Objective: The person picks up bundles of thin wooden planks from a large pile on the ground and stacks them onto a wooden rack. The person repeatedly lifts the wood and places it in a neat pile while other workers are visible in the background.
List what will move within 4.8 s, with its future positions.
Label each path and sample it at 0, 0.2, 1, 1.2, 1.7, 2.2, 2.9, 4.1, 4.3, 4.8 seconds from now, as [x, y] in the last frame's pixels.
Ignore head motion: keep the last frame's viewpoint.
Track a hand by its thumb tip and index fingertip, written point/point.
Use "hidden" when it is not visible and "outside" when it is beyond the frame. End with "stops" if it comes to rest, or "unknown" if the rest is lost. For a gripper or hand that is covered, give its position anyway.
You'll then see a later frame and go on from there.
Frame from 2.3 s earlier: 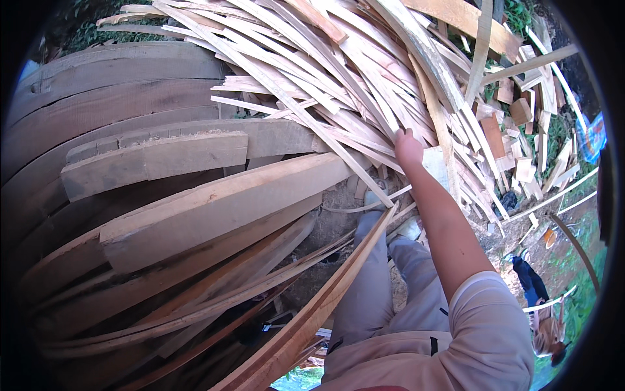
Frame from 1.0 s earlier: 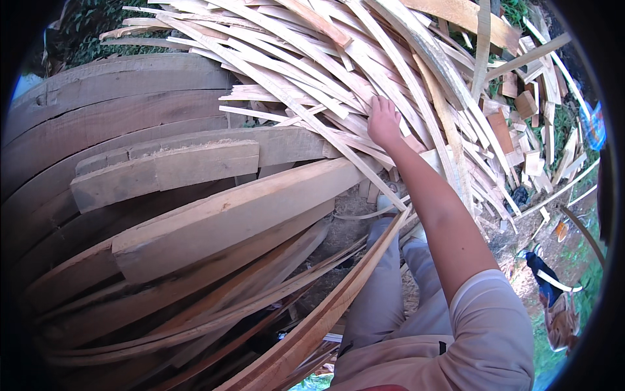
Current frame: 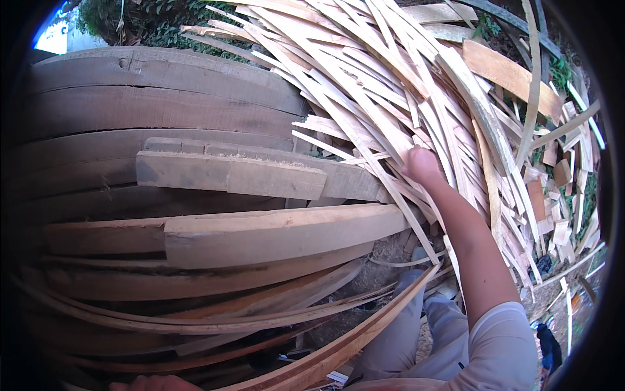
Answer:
bundle of thin wooden planks: [332, 354] [330, 363] outside outside outside outside outside outside outside outside
long thin wooden slat: [366, 103] [372, 111] [428, 181] [511, 280] [523, 383] outside hidden hidden hidden hidden
right hand: [410, 167]/[415, 159] [400, 173]/[407, 162] [433, 193]/[436, 178] [474, 231]/[475, 214] [502, 307]/[510, 301] [514, 330]/[515, 327] [458, 388]/[465, 383] outside [395, 390]/[406, 386] [399, 388]/[406, 386]

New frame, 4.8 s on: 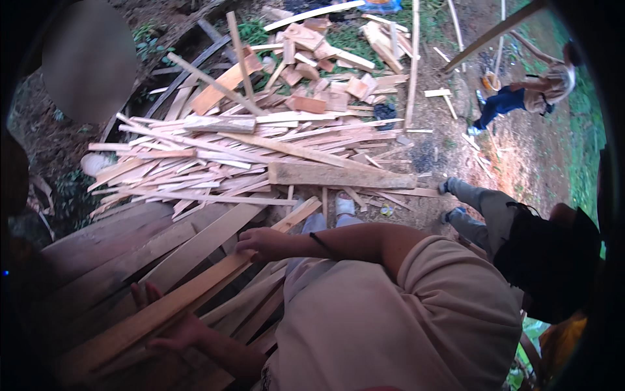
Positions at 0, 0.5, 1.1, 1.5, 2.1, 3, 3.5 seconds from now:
bundle of thin wooden planks: [195, 293] [191, 314] [185, 310] [188, 309] [175, 316] [141, 328] [154, 315]
long thin wooden slat: [181, 298] [163, 325] [158, 327] [153, 338] [150, 331] hidden hidden
left hand: [146, 348]/[134, 297] [165, 353]/[139, 311] [165, 344]/[140, 308] [164, 336]/[147, 312] [159, 315]/[153, 309] [144, 311]/[147, 309] [144, 331]/[149, 327]
right hand: [253, 262]/[240, 253] [260, 259]/[245, 253] [265, 254]/[252, 247] [264, 254]/[251, 248] [278, 245]/[264, 232] [386, 194]/[391, 192] [339, 163]/[346, 160]

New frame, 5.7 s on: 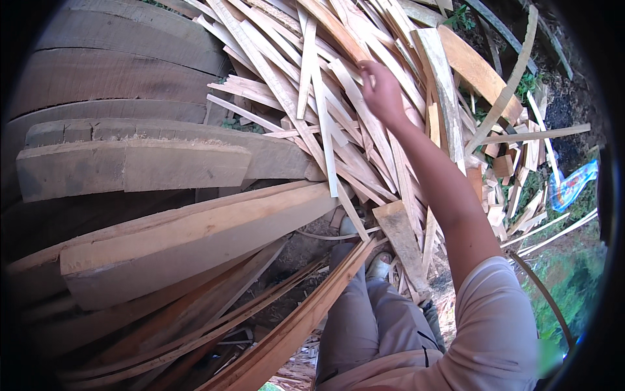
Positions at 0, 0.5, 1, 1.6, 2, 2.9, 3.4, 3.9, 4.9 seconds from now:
bundle of thin wooden planks: hidden hidden hidden [266, 371] outside hidden hidden hidden hidden
long thin knotty wooden slat: hidden hidden [380, 75] [382, 113] [390, 160] [473, 228] [486, 270] [417, 319] outside
right hand: [371, 75]/[367, 65] [408, 97]/[414, 87] [359, 47]/[361, 40] [394, 98]/[406, 93] [413, 225]/[422, 219] [464, 302]/[467, 301] [458, 348]/[460, 344] [445, 359]/[449, 352] [408, 379]/[416, 365]

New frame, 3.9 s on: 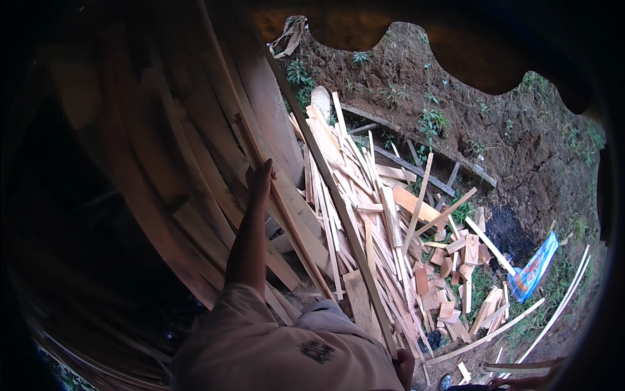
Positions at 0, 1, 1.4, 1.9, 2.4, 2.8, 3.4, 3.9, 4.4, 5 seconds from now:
bundle of thin wooden planks: [256, 156] [255, 205] [293, 258] [286, 244] [280, 243] [278, 242] [267, 235] [267, 230] [266, 222] [315, 246]
long thin knotty wooden slat: [337, 200] [288, 238] [303, 258] [306, 251] [288, 231] [280, 217] [274, 209] [267, 220] [260, 209] hidden
left hand: [267, 163]/[265, 169] [275, 215]/[271, 193] [280, 223]/[276, 198] [271, 200]/[290, 193] [279, 208]/[287, 184] [280, 218]/[297, 196] [287, 221]/[298, 195] [296, 237]/[312, 205] [330, 250]/[333, 224] [370, 242]/[370, 225]
right hand: [387, 356]/[392, 356] [345, 326]/[353, 323] [342, 318]/[351, 313] [337, 305]/[342, 301] [340, 309]/[344, 305] [328, 290]/[339, 274] [327, 298]/[331, 286] [331, 303]/[332, 288] [327, 306]/[338, 290] [331, 314]/[344, 302]

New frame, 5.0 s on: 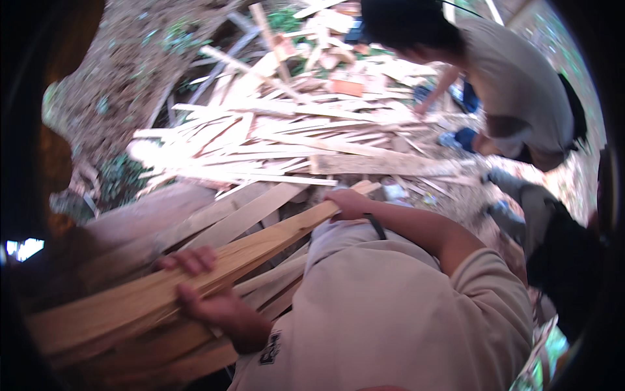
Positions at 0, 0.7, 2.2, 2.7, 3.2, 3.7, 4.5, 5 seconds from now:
bundle of thin wooden planks: [225, 264] [255, 187] [421, 277] [474, 327] [493, 345] [501, 358] [497, 387] outside
left hand: [178, 286]/[171, 261] [116, 182]/[131, 166] [421, 336]/[465, 347] [471, 374]/[492, 378] [498, 384]/[500, 386] outside outside outside
right hand: [334, 222]/[326, 202] [345, 201]/[352, 181] [436, 283]/[445, 278] [466, 320]/[474, 320] [480, 338]/[484, 343] [481, 354]/[485, 356] [469, 375]/[472, 374] [459, 390]/[461, 390]

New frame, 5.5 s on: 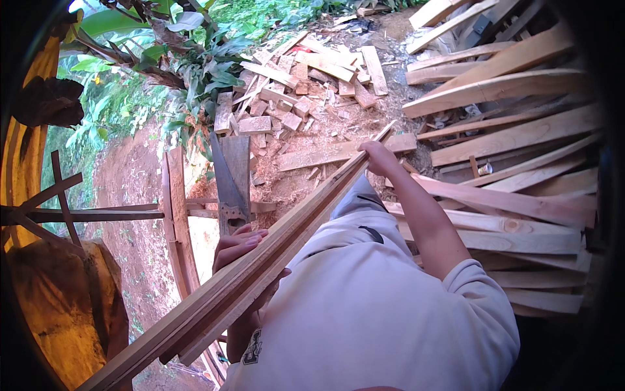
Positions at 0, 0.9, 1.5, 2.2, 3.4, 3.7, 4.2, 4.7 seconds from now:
bundle of thin wooden planks: [273, 249] [259, 205] [180, 192] [150, 206] [160, 237] [168, 246] [164, 243] [170, 250]
left hand: [301, 270]/[262, 245] [275, 144]/[239, 146] [225, 143]/[209, 141] [307, 281]/[310, 287] [320, 237]/[329, 230] [307, 227]/[318, 232] [320, 236]/[331, 222] [326, 235]/[337, 223]
right hand: [367, 161]/[361, 151] [298, 93]/[287, 86] [246, 131]/[227, 125] [202, 157]/[192, 153] [188, 192]/[182, 194] [192, 194]/[185, 196] [190, 193]/[182, 192] [194, 195]/[185, 197]

